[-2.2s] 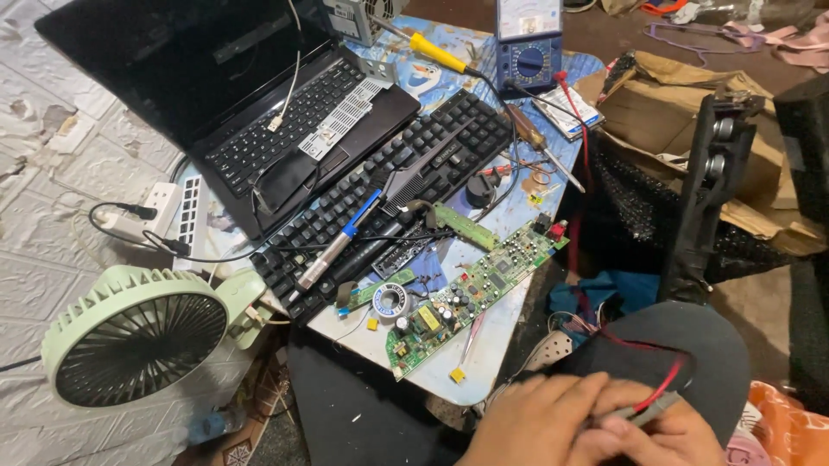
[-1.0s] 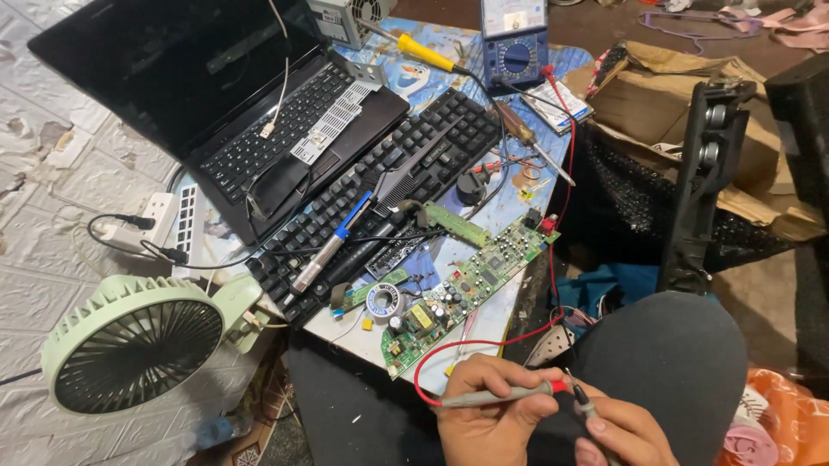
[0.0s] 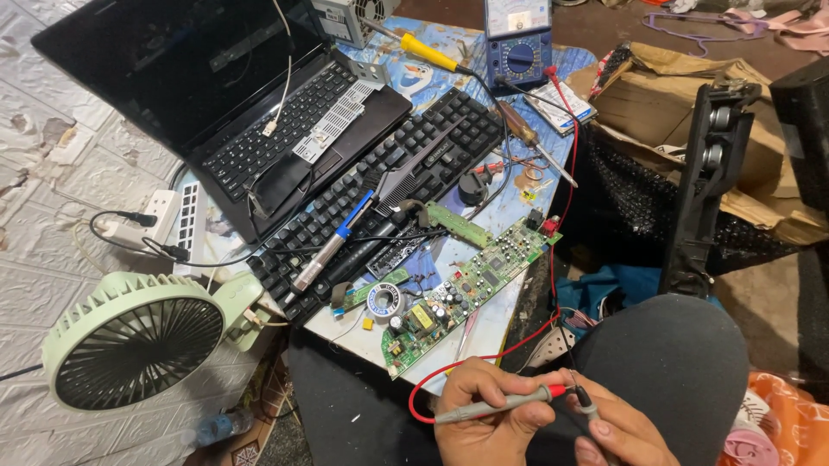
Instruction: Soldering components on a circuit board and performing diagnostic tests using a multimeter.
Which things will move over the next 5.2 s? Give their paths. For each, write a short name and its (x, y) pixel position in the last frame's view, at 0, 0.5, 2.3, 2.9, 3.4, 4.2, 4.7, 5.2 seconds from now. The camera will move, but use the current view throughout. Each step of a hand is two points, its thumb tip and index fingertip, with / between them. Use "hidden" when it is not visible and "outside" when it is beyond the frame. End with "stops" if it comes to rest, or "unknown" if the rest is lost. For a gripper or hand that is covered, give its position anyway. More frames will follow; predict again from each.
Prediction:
grey multimeter probe with red tip and lead: (495, 405) (505, 426) (584, 440) (551, 429) (536, 408) (536, 368) (531, 386) (529, 383)
grey multimeter probe with black tip and lead: (597, 428) (636, 419) (572, 463) (569, 458) (542, 441) (530, 402) (524, 420) (522, 417)
left hand: (539, 394)/(507, 397) (545, 433)/(500, 423) (504, 439)/(519, 426) (503, 456)/(500, 439) (473, 432)/(482, 422) (447, 393)/(445, 377) (441, 394)/(442, 374) (439, 396)/(442, 375)
right hand: (582, 456)/(593, 409) (619, 440)/(600, 414) outside/(556, 437) (542, 465)/(544, 442) (515, 457)/(512, 427) (499, 406)/(499, 392) (493, 425)/(491, 408) (490, 421)/(491, 405)

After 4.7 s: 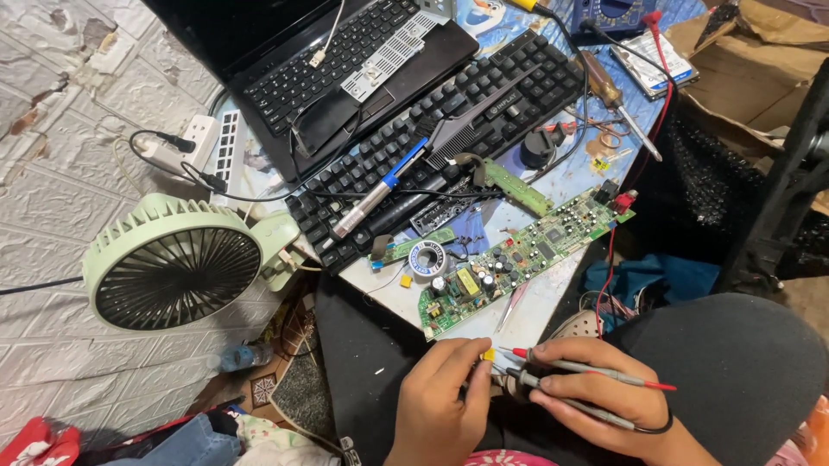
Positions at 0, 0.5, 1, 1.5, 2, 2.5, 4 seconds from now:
grey multimeter probe with red tip and lead: (589, 369) (587, 366) (585, 367) (587, 368) (587, 368) (603, 377) (615, 382)
grey multimeter probe with black tip and lead: (576, 403) (574, 400) (574, 399) (574, 400) (574, 399) (595, 413) (608, 419)
small yellow capacitor: (488, 353) (488, 356) (487, 356) (487, 356) (487, 357) (492, 367) (511, 376)
left hand: (485, 362)/(488, 342) (482, 364)/(487, 343) (480, 364)/(486, 345) (479, 363)/(487, 346) (478, 363)/(487, 349) (490, 372)/(492, 353) (505, 364)/(522, 363)
right hand: (539, 402)/(541, 385) (536, 398)/(541, 382) (535, 399)/(541, 386) (533, 398)/(539, 385) (534, 398)/(541, 384) (545, 410)/(554, 391) (545, 409)/(564, 414)

